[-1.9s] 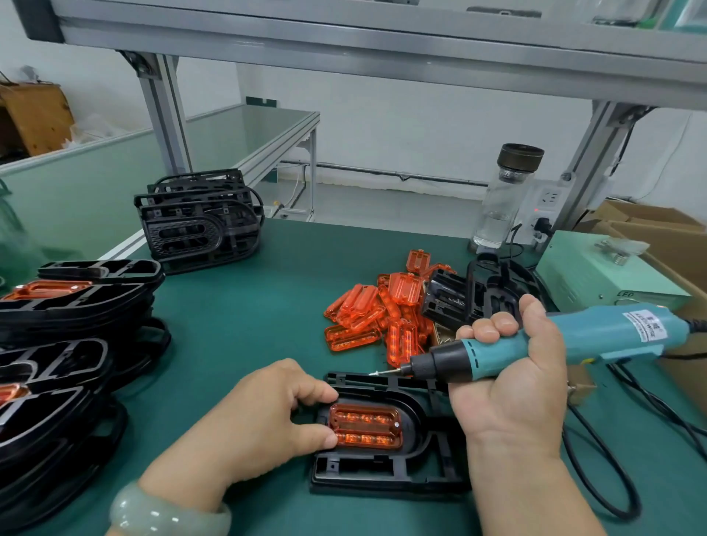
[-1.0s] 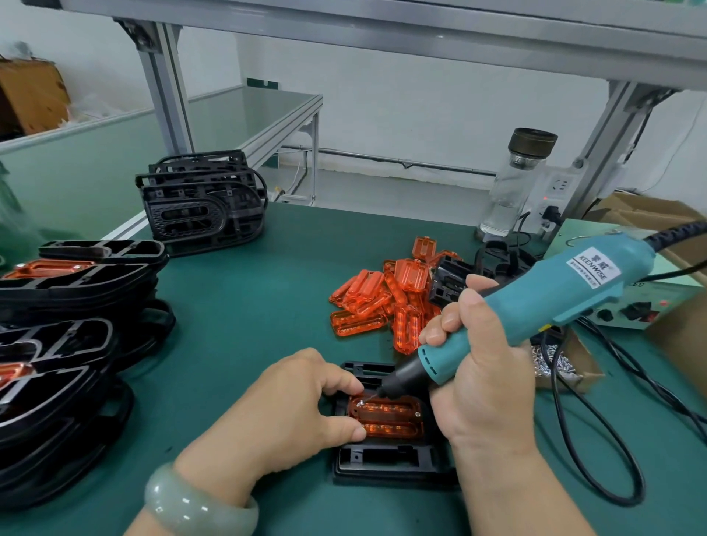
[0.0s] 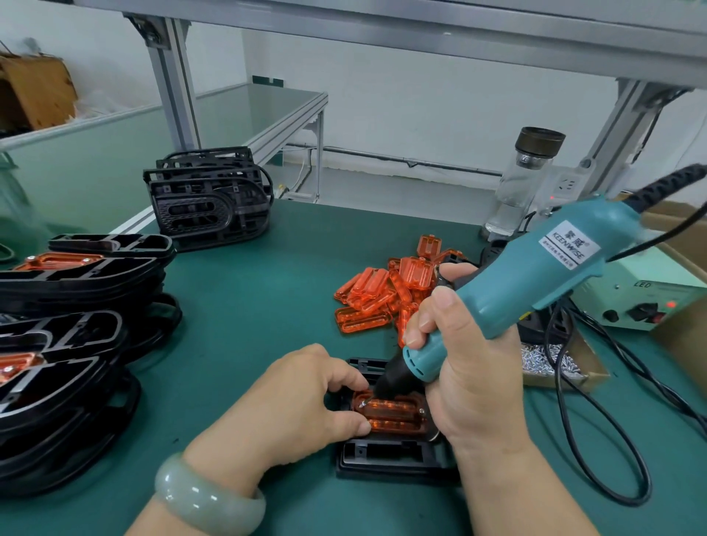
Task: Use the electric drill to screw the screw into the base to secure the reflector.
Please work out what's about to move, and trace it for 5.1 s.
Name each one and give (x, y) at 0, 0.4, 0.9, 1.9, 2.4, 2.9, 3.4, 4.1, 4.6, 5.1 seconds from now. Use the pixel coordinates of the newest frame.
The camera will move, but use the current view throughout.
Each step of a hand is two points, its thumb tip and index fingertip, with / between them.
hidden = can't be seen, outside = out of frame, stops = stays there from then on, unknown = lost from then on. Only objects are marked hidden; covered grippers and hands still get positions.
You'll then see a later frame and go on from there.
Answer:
teal electric screwdriver: (514, 287) (469, 261) (450, 252) (478, 269) (489, 280) (489, 275) (540, 274) (557, 282) (573, 287) (579, 295)
black base with orange reflector: (398, 425) (396, 425) (394, 423) (396, 424) (396, 424) (397, 423) (400, 423) (392, 413) stops
left hand: (374, 421)/(373, 379) (375, 425)/(373, 388) (383, 422)/(382, 387) (381, 424)/(373, 406) (379, 423)/(380, 390) (382, 424)/(386, 404) (379, 423)/(384, 393) (349, 408)/(354, 375) (366, 360)/(373, 325) (388, 358)/(404, 331)
right hand: (431, 290)/(440, 272) (386, 285)/(396, 263) (367, 294)/(371, 252) (389, 302)/(397, 274) (402, 303)/(409, 274) (400, 298)/(403, 269) (454, 282)/(455, 254) (486, 278)/(488, 257) (508, 272)/(510, 257) (525, 269)/(530, 258)

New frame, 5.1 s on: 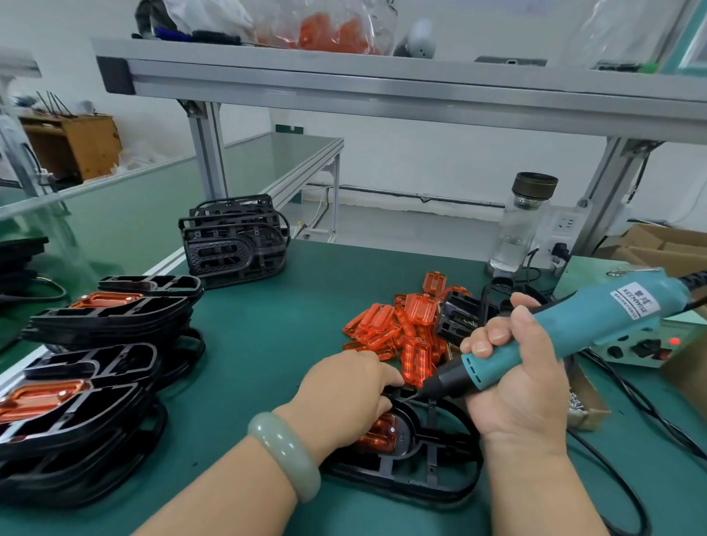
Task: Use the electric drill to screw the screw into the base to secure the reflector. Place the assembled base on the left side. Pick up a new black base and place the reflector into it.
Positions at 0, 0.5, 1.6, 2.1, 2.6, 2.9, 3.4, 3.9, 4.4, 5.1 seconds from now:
teal electric screwdriver: (558, 332) (561, 341) (540, 349) (530, 343) (523, 341) (522, 340) (519, 340) stops
black base with orange reflector: (392, 442) (364, 432) (149, 374) (62, 384) (59, 380) (52, 390) (51, 392) outside stops
left hand: (391, 390)/(407, 365) (367, 371)/(378, 353) (176, 314)/(199, 304) (87, 343)/(114, 325) (79, 348)/(110, 335) (75, 341)/(105, 333) (107, 327)/(116, 324) (181, 292)/(182, 300) (256, 314)/(251, 326) (299, 343)/(295, 353)
right hand: (509, 307)/(512, 297) (530, 307)/(535, 302) (532, 310)/(530, 308) (509, 312)/(507, 309) (494, 312)/(495, 310) (493, 312)/(491, 308) (490, 314)/(489, 309) stops

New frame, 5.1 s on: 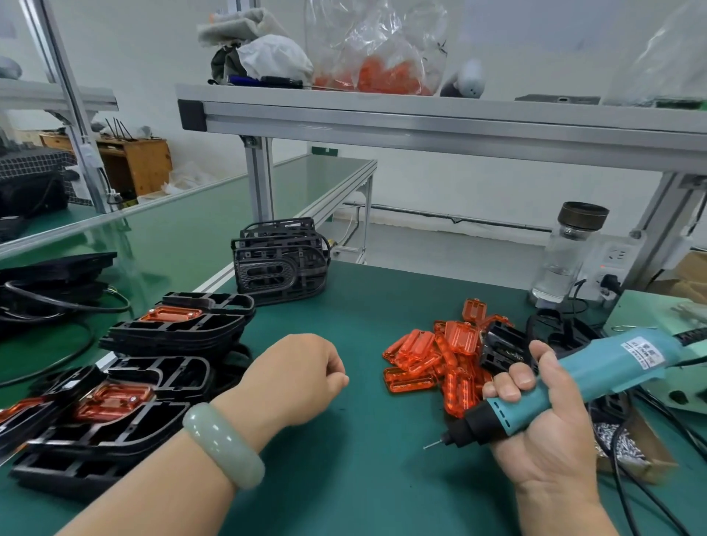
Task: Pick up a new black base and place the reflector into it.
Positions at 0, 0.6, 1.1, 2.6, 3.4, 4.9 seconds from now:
teal electric screwdriver: (569, 381) (559, 380) (546, 375) (536, 372) (542, 376) (634, 393)
black plastic base: (282, 272) (282, 272) (282, 272) (283, 268) (283, 266) (414, 475)
left hand: (344, 366)/(340, 376) (336, 329)/(322, 304) (313, 304)/(289, 285) (300, 271)/(290, 238) (288, 268)/(291, 253) outside/(454, 525)
right hand: (540, 352)/(537, 345) (535, 354)/(528, 345) (525, 357)/(511, 341) (506, 360)/(491, 342) (517, 360)/(500, 344) (623, 353)/(610, 349)

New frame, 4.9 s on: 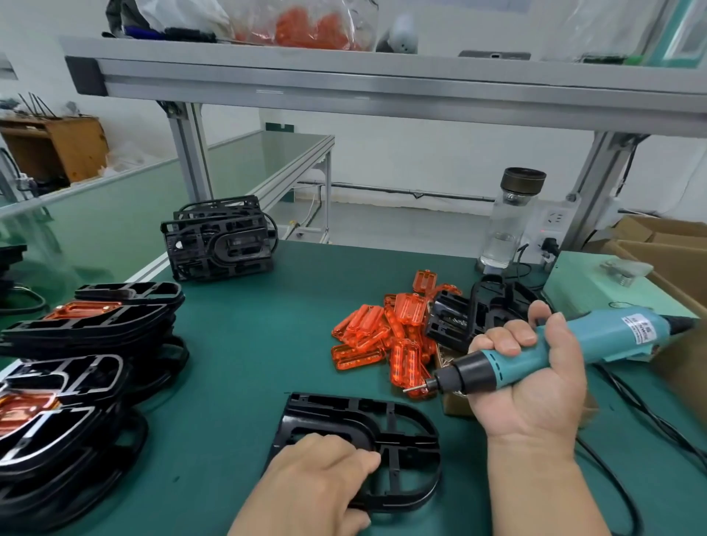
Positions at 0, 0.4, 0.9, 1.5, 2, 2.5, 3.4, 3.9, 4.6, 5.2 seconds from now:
teal electric screwdriver: (558, 348) (554, 350) (548, 350) (569, 344) (556, 342) (535, 344) hidden hidden (514, 336) (526, 346)
black plastic base: (356, 451) (364, 451) (356, 456) (400, 322) (487, 305) (480, 304) stops
black plastic base: (221, 245) (221, 245) (221, 245) (221, 245) (221, 245) (221, 245) (221, 245) (229, 274) (242, 318) (266, 381)
left hand: outside/(394, 495) (401, 500)/(413, 441) (312, 393)/(315, 351) (353, 307)/(356, 302) (459, 285)/(440, 274) (438, 289)/(435, 295) unknown
right hand: (548, 311)/(537, 308) (544, 314)/(532, 309) (538, 314)/(526, 309) (576, 315)/(553, 300) (563, 317)/(537, 301) (529, 313)/(518, 307) unknown

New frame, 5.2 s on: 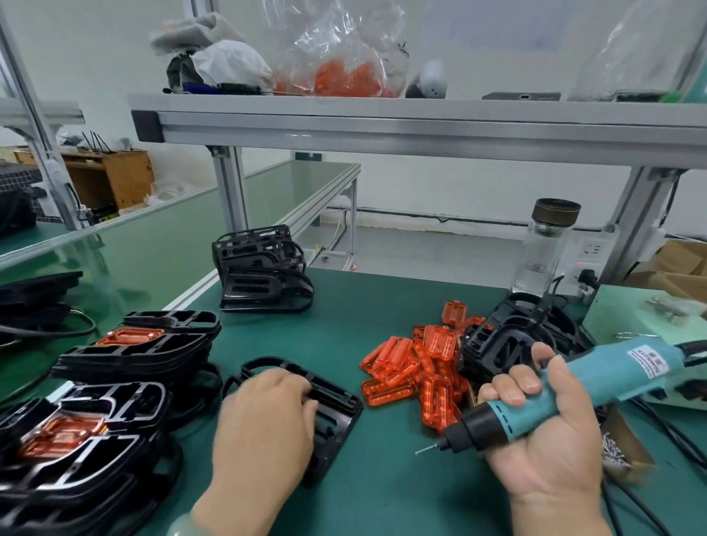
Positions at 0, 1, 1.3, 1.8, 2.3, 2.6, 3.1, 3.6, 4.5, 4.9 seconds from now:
teal electric screwdriver: (569, 392) (575, 393) (576, 394) (573, 395) (571, 393) (579, 392) (603, 391) (586, 383) (541, 369) (545, 382)
black plastic base: (296, 414) (325, 470) (353, 480) (349, 481) (356, 461) (366, 404) (488, 331) (524, 326) stops
black plastic base: (265, 292) (265, 292) (265, 292) (265, 292) (265, 292) (265, 292) (265, 292) (265, 292) (264, 302) (290, 350)
left hand: (321, 388)/(313, 377) (318, 451)/(293, 416) (349, 441)/(348, 376) (327, 456)/(320, 429) (332, 441)/(324, 441) (338, 385)/(336, 377) (447, 301)/(430, 304) (500, 313)/(474, 312) (305, 322)/(288, 314) (339, 357)/(326, 330)
right hand: (551, 359)/(540, 350) (556, 358)/(546, 348) (560, 358)/(548, 348) (559, 358)/(546, 350) (561, 361)/(550, 349) (571, 359)/(556, 348) (611, 370)/(575, 343) (579, 366)/(546, 340) (538, 374)/(506, 343) (525, 362)/(504, 347)

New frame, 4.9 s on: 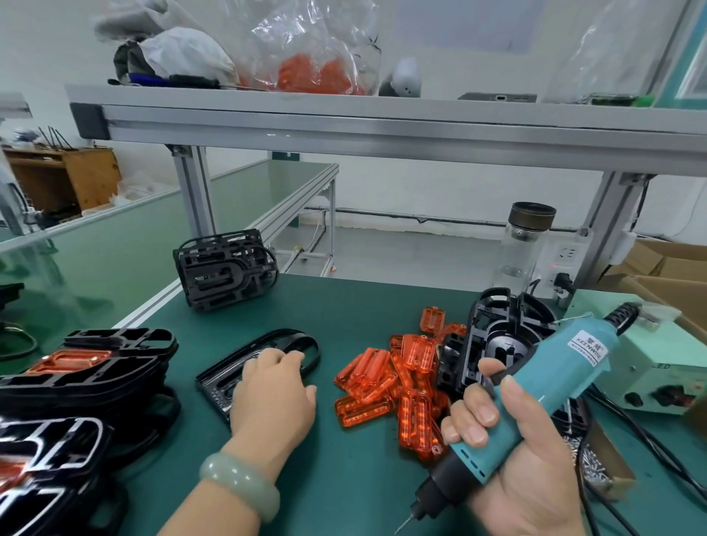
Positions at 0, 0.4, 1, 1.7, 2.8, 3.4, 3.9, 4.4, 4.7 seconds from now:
teal electric screwdriver: (528, 407) (523, 409) (521, 410) (526, 410) (544, 411) (553, 406) (542, 405) (538, 405) (535, 404)
black plastic base: (256, 370) (273, 389) (272, 366) (309, 403) (372, 519) (373, 527) stops
orange reflector: hidden hidden hidden hidden (363, 376) (363, 376) (383, 370) (369, 384) (347, 375)
left hand: (312, 374)/(297, 345) (298, 411)/(277, 370) (236, 352)/(244, 351) (255, 364)/(267, 367) (352, 466)/(353, 448) (348, 409)/(340, 382) (388, 383)/(396, 355) (361, 383)/(384, 363) (346, 386)/(355, 355)
right hand: (507, 385)/(485, 367) (495, 376)/(480, 367) (491, 381)/(478, 369) (500, 380)/(486, 368) (524, 385)/(506, 367) (528, 381)/(508, 360) (510, 376)/(499, 362) stops

